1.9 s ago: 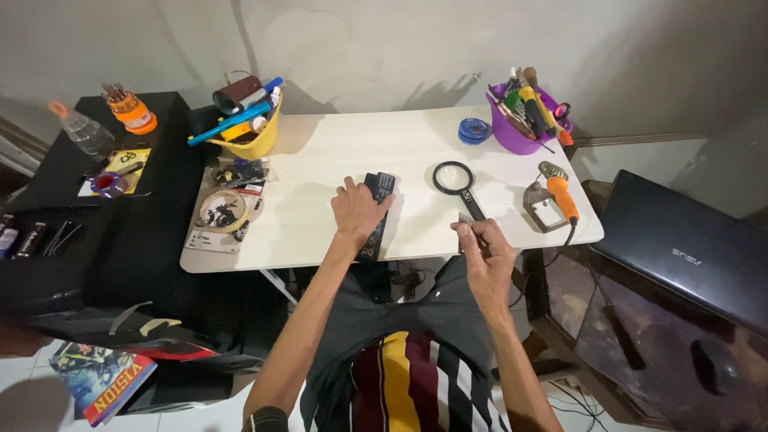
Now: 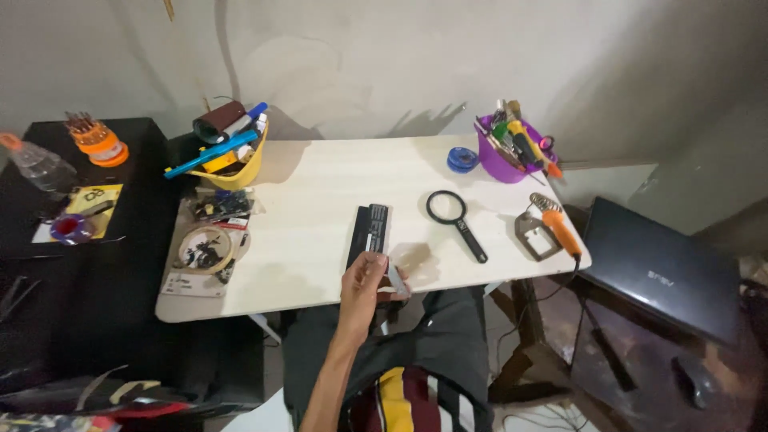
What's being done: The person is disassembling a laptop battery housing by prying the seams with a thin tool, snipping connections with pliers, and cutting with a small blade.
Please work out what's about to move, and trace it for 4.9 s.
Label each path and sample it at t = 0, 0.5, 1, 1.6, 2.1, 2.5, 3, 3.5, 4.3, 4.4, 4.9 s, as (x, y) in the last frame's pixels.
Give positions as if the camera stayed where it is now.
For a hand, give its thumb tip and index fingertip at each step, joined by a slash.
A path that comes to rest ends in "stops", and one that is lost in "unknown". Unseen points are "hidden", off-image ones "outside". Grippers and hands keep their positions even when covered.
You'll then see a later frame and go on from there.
small metal cutter blade: (394, 276) (383, 279) (396, 226) (414, 212) (434, 227) (445, 248) (444, 248) (450, 260) (432, 250) stops
yellow-handled pliers: (522, 136) (522, 136) (522, 137) (581, 104) (504, 285) (478, 301) (475, 301) (481, 307) (461, 304) (460, 306) (459, 310)
left hand: (384, 256)/(391, 270) (379, 255)/(387, 262) (399, 228)/(402, 228) (422, 217)/(415, 213) (440, 231)/(438, 223) (452, 255)/(455, 242) (454, 254)/(458, 245) (463, 266)/(464, 257) (437, 250)/(439, 244) stops

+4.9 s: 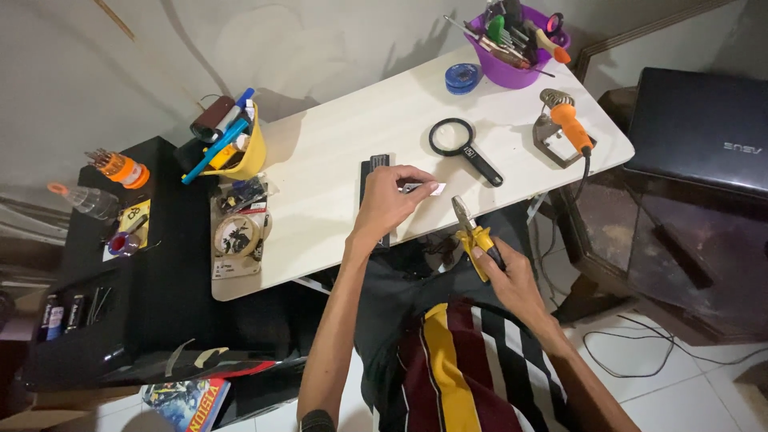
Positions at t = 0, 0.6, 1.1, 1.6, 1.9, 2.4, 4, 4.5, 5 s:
small metal cutter blade: (428, 188) (425, 197) (435, 212) (439, 209) (443, 206) (439, 203) (414, 182) (409, 184) (402, 186)
yellow-handled pliers: (474, 238) (475, 241) (478, 239) (483, 240) (486, 243) (484, 247) hidden hidden (555, 240)
left hand: (433, 186)/(436, 179) (439, 193)/(441, 188) (441, 222)/(447, 217) (441, 215)/(444, 200) (450, 214)/(458, 185) (447, 209)/(449, 180) (415, 190)/(413, 172) (415, 189)/(414, 174) (407, 187)/(409, 177)
right hand: (476, 249)/(482, 270) (475, 252)/(481, 276) (478, 250)/(485, 278) (485, 251)/(490, 274) (485, 251)/(490, 276) (484, 257)/(491, 281) outside unknown

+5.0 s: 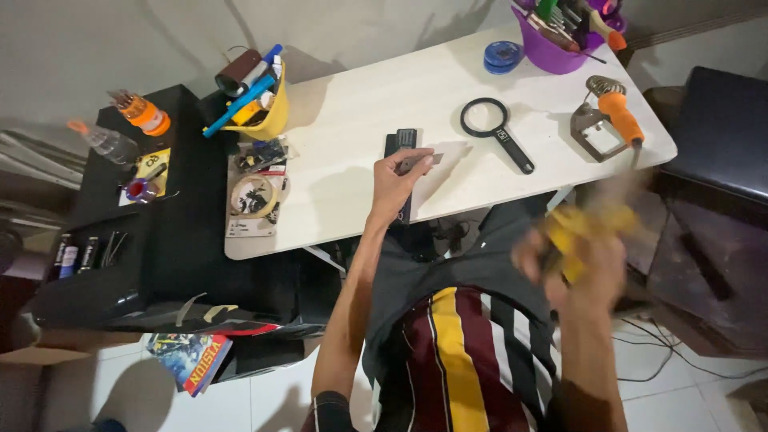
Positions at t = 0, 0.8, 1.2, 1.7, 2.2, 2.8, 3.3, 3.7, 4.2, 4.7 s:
yellow-handled pliers: (584, 228) (467, 210) (461, 214) stops
left hand: (430, 161)/(433, 152) (437, 156)/(432, 157) (437, 154)/(436, 153) (436, 154)/(435, 161) (443, 155)/(438, 164) (442, 154)/(436, 165) (442, 157)/(437, 166) (443, 159)/(441, 158) (442, 158)/(440, 163) (442, 158)/(436, 169)
right hand: (589, 214)/(552, 228) (460, 213)/(464, 235) (455, 221)/(470, 244) (454, 222)/(472, 244) (458, 217)/(473, 241) (454, 221)/(472, 233) (456, 220)/(469, 231) (454, 219)/(468, 231) (454, 220)/(466, 228) (452, 220)/(462, 228)

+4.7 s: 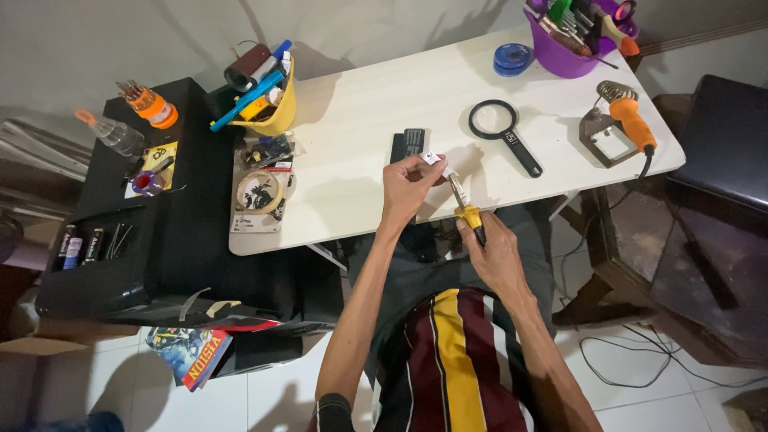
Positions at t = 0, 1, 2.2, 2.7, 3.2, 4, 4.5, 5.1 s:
small metal cutter blade: (437, 163) (442, 160) (474, 167) (474, 170) (478, 172) hidden hidden hidden
yellow-handled pliers: (468, 214) (478, 212) (520, 209) (521, 208) (531, 203) (535, 201) (529, 200) (529, 197)
left hand: (452, 161)/(445, 172) (465, 164)/(457, 171) (490, 169)/(480, 176) (494, 176)/(489, 187) (488, 173)/(477, 188) (490, 198)/(502, 181) (487, 202)/(497, 185) (485, 199)/(494, 187)
right hand: (459, 223)/(468, 231) (464, 216)/(477, 209) (507, 211)/(524, 215) (510, 215)/(526, 228) (520, 205)/(538, 234) (524, 204)/(552, 236) (519, 198)/(550, 230) (514, 194)/(550, 225)

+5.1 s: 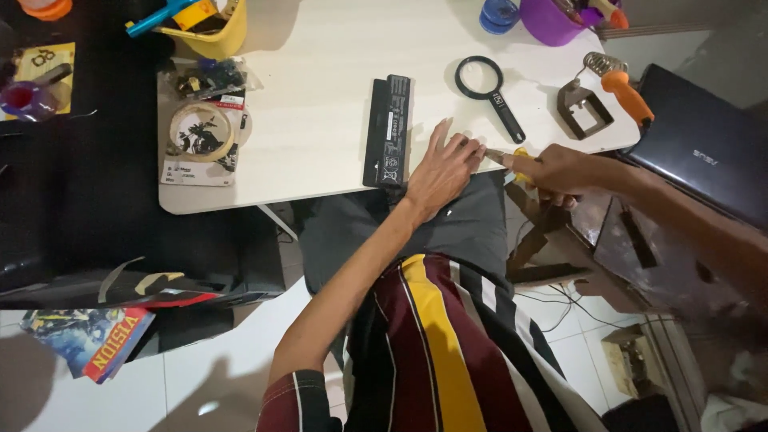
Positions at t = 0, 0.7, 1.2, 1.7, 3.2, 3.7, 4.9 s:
yellow-handled pliers: (518, 162) (515, 157) (537, 149) (543, 176) (536, 213) (585, 214) (664, 285)
left hand: (471, 162)/(481, 150) (475, 160)/(481, 151) (479, 176)/(484, 137) (497, 166)/(495, 126) (523, 156)/(520, 157) (526, 209)/(529, 210) (603, 191)/(597, 194)
right hand: (506, 158)/(534, 191) (497, 156)/(536, 190) (525, 166)/(547, 193) (533, 171)/(533, 201) (516, 227)/(508, 210) (540, 207)/(550, 226) (618, 271)/(617, 285)

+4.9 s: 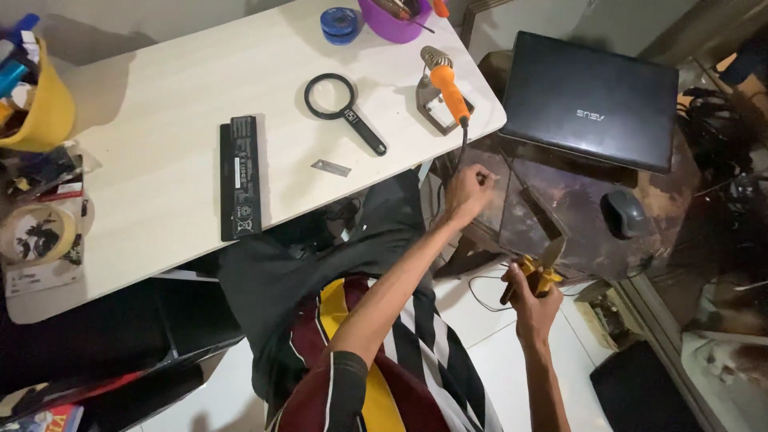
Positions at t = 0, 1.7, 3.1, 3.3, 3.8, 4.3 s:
small metal cutter blade: (331, 168) (331, 168) (328, 191) (329, 192) (342, 192) (342, 192)
yellow-handled pliers: (540, 274) (447, 54) (451, 69) stops
left hand: (493, 177)/(492, 179) outside (333, 191)/(329, 188) (334, 192)/(328, 192) (321, 196)/(316, 198) (260, 171)/(221, 157)
right hand: (509, 262)/(512, 275) (453, 53)/(468, 69) (335, 228)/(342, 199) (338, 219)/(338, 198) (344, 201)/(349, 196) (343, 197)/(345, 196)

